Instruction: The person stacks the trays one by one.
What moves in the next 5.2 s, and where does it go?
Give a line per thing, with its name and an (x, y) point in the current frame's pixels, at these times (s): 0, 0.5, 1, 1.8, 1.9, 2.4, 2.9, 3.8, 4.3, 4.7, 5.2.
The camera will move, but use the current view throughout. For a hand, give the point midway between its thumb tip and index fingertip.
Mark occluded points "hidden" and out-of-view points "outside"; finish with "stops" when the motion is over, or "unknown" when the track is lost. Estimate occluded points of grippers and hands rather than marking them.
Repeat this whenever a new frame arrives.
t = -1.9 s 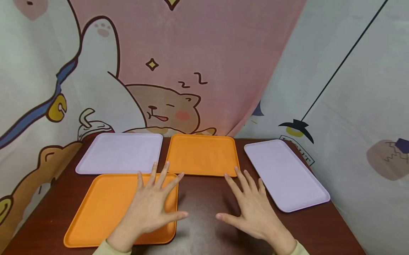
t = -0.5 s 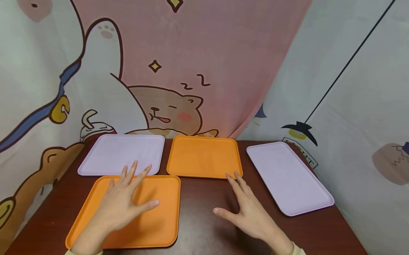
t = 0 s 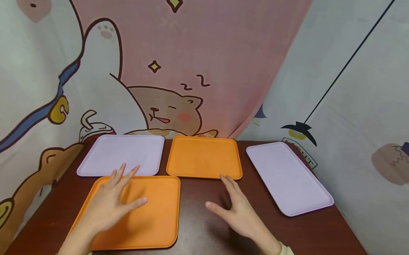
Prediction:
orange plastic tray: (130, 212) (130, 212) (130, 212) (130, 212) (130, 212) (130, 213) (130, 214) (143, 214) (152, 213) (159, 211) (169, 210)
left hand: (146, 182) (127, 180) (107, 180) (91, 180) (91, 181) (95, 187) (96, 191) (105, 192) (110, 193) (115, 192) (123, 190)
right hand: (218, 188) (210, 188) (202, 192) (190, 200) (189, 200) (185, 203) (183, 204) (197, 203) (204, 202) (211, 202) (219, 202)

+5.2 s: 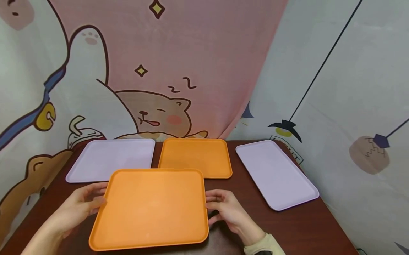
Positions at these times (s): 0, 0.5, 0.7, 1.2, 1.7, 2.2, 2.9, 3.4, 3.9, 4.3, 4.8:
orange plastic tray: (153, 207) (163, 205) (167, 205) (175, 205) (182, 206) (189, 208) (193, 211) stops
left hand: (113, 193) (123, 192) (127, 191) (134, 191) (143, 193) (149, 195) (155, 198) stops
right hand: (208, 200) (216, 198) (220, 198) (227, 199) (233, 200) (239, 202) (242, 204) (244, 206) (242, 208) stops

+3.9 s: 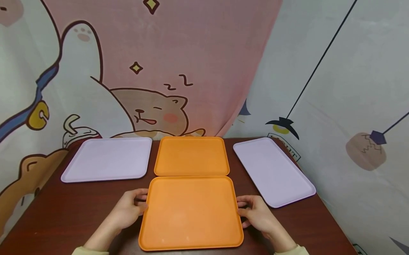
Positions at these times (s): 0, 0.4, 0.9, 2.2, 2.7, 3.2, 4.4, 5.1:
left hand: (153, 200) (153, 200) (153, 200) (161, 159) (162, 153) stops
right hand: (240, 206) (239, 207) (239, 207) (237, 162) (232, 158) stops

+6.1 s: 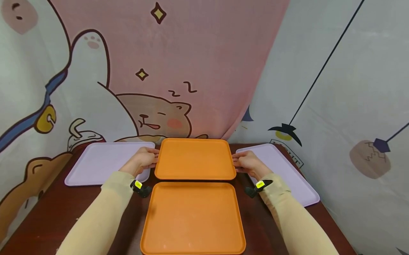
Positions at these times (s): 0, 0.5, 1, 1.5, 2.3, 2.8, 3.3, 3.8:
orange plastic tray: (196, 159) (195, 159) (195, 162) (196, 164) (199, 169) (197, 174) (197, 179) (197, 182)
left hand: (164, 156) (163, 157) (162, 160) (161, 162) (163, 166) (160, 171) (160, 177) (159, 179)
right hand: (236, 160) (237, 161) (238, 163) (239, 166) (243, 172) (244, 176) (246, 182) (246, 185)

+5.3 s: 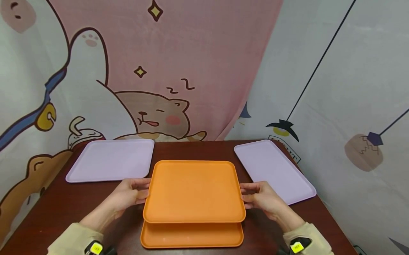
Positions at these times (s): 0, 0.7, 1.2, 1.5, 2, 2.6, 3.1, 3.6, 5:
orange plastic tray: (194, 190) (195, 194) (196, 196) (195, 197) (195, 199) (194, 202) (194, 203) (193, 204) (193, 208)
left hand: (155, 187) (156, 192) (156, 193) (155, 194) (155, 196) (154, 199) (154, 201) (154, 202) (154, 206)
right hand: (243, 192) (244, 196) (245, 198) (245, 199) (244, 201) (244, 203) (244, 206) (243, 207) (243, 210)

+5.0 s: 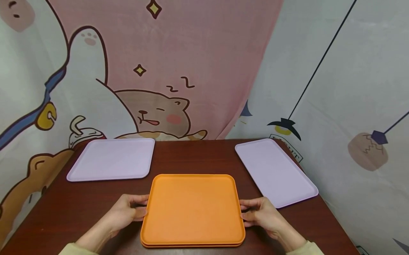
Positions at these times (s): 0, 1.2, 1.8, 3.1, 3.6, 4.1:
left hand: (153, 205) (152, 207) (148, 202) (85, 164) (77, 164) (73, 169)
right hand: (243, 210) (244, 211) (244, 206) (189, 167) (172, 162) (162, 162)

